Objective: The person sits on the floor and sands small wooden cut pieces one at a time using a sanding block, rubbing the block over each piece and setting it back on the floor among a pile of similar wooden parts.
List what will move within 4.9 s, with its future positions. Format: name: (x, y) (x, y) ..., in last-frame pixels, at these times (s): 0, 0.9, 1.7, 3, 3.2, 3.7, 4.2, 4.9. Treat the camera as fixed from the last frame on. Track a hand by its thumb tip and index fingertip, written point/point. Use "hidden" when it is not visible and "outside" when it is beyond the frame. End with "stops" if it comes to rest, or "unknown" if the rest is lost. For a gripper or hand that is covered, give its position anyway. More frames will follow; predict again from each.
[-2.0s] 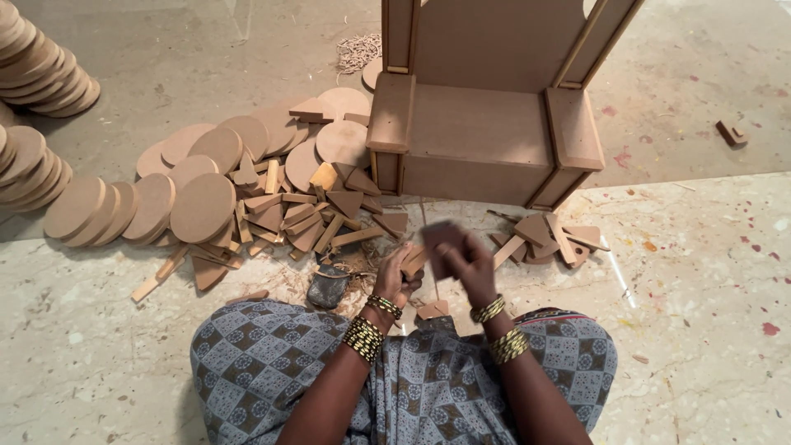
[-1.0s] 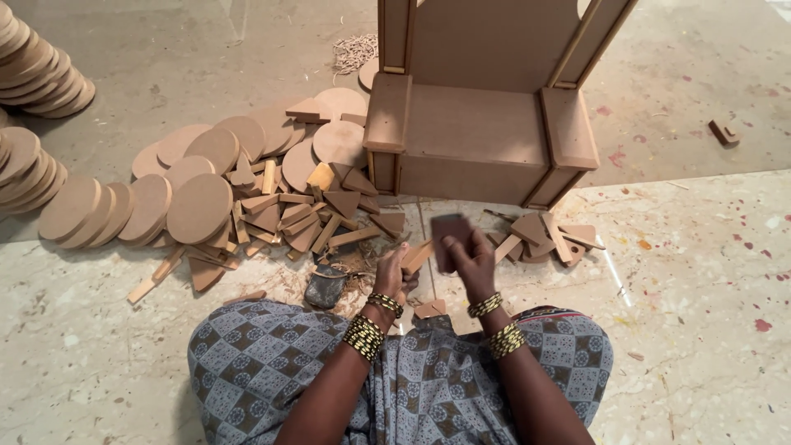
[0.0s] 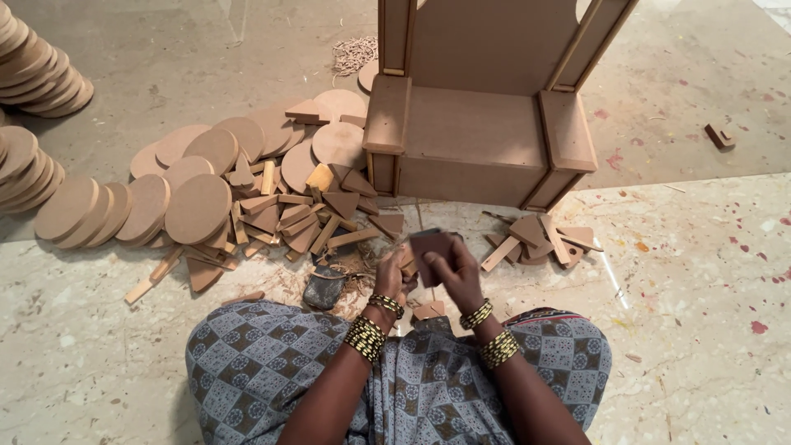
dark brown sanding block: (431, 255) (458, 242) (450, 243) (440, 254) (440, 257) (435, 265) (446, 255) (437, 260)
triangular wooden piece: (408, 266) (422, 255) (418, 255) (418, 270) (416, 273) (415, 276) (423, 284) (419, 285)
left hand: (401, 247)/(409, 252) (428, 264)/(405, 229) (420, 240)/(386, 218) (412, 243)/(422, 256) (412, 246)/(416, 257) (411, 242)/(423, 253) (418, 251)/(427, 252) (415, 249)/(421, 254)
right hand: (433, 257)/(439, 238) (457, 240)/(462, 239) (452, 242)/(447, 235) (445, 246)/(439, 238) (442, 252)/(438, 241) (435, 261)/(432, 237) (447, 249)/(445, 224) (438, 257)/(439, 227)

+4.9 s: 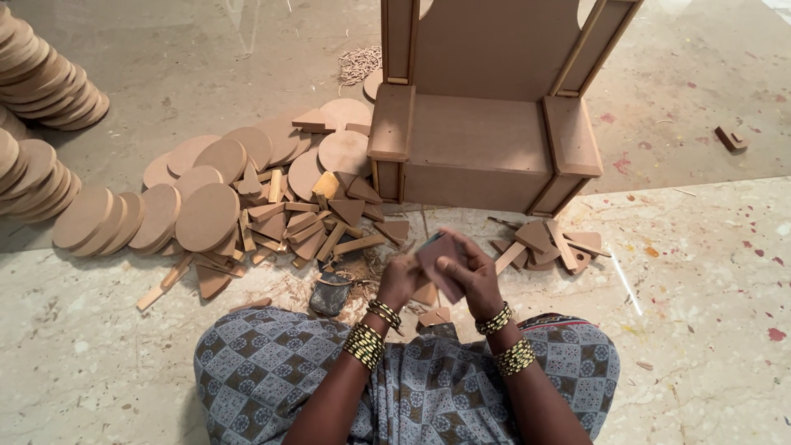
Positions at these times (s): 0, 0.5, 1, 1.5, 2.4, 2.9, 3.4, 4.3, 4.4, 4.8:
dark brown sanding block: (442, 266) (432, 274) (426, 278) (434, 266) (451, 256) (470, 254) (449, 239) (386, 223) (386, 231) (426, 213)
triangular wooden piece: (425, 290) (417, 293) (418, 287) (418, 281) (424, 258) (473, 239) (534, 248) stops
left hand: (420, 255)/(427, 260) (411, 258)/(423, 264) (413, 256)/(423, 262) (415, 250)/(426, 255) (401, 240)/(413, 255) (430, 241)/(434, 253) (429, 241)/(433, 247) (368, 245)/(364, 225) (372, 251)/(366, 229) (383, 241)/(387, 225)
right hand: (443, 263)/(444, 233) (431, 270)/(431, 239) (426, 273)/(424, 242) (436, 264)/(437, 234) (450, 249)/(437, 261) (490, 243)/(481, 245) (446, 241)/(441, 235) (378, 231)/(369, 223) (384, 241)/(374, 232) (431, 227)/(440, 185)

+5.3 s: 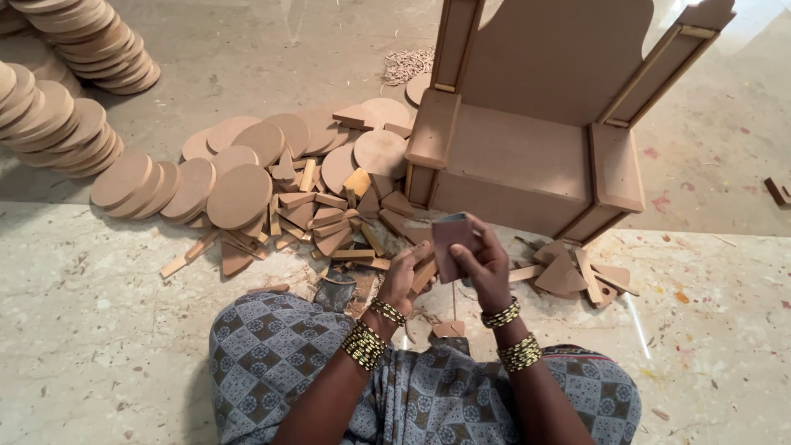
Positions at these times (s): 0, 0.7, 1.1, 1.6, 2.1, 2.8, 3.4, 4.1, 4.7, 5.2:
dark brown sanding block: (452, 247) (452, 246) (444, 251) (452, 244) (446, 241) (413, 267) (404, 251) (405, 247) (420, 229) (426, 256)
triangular wooden piece: (424, 272) (422, 260) (422, 265) (426, 268) (420, 268) (412, 236) (386, 258) (384, 268) (395, 274) (407, 276)
left hand: (423, 242)/(432, 248) (413, 236)/(424, 239) (415, 234)/(423, 237) (422, 241)/(434, 248) (412, 250)/(423, 247) (401, 229)/(421, 226) (386, 232)/(398, 219) (374, 231)/(393, 242) (388, 245)/(407, 256) (409, 240)/(426, 242)
right hand: (456, 247)/(465, 215) (450, 249)/(458, 222) (448, 253)/(454, 223) (455, 243)/(467, 219) (447, 244)/(463, 217) (418, 266)/(433, 236) (409, 252)/(429, 220) (414, 243)/(419, 215) (430, 233)/(440, 201) (434, 261)/(446, 224)

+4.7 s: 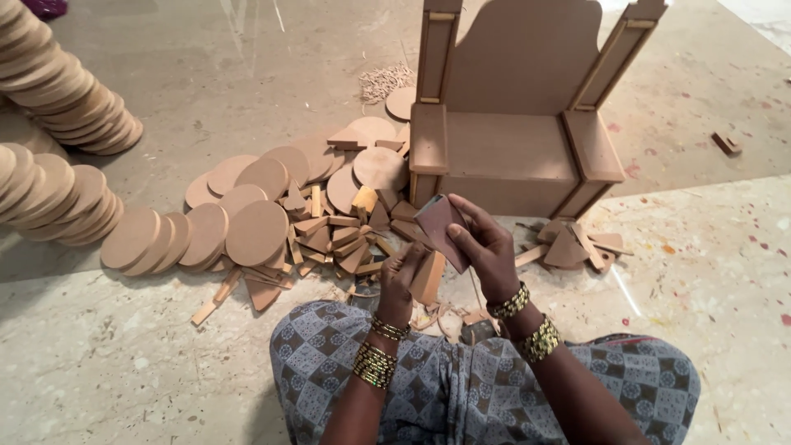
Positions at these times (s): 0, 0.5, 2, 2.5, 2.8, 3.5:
dark brown sanding block: (442, 231) (455, 254) (452, 242) (462, 235) (463, 228) (458, 225)
left hand: (414, 251)/(432, 258) (432, 243)/(446, 242) (387, 235)/(443, 245) (431, 255)/(442, 256) (423, 245)/(435, 244) (421, 241)/(429, 239)
right hand: (453, 233)/(455, 202) (463, 257)/(467, 222) (454, 272)/(451, 251) (464, 250)/(480, 208) (456, 244)/(468, 207) (454, 239)/(466, 205)

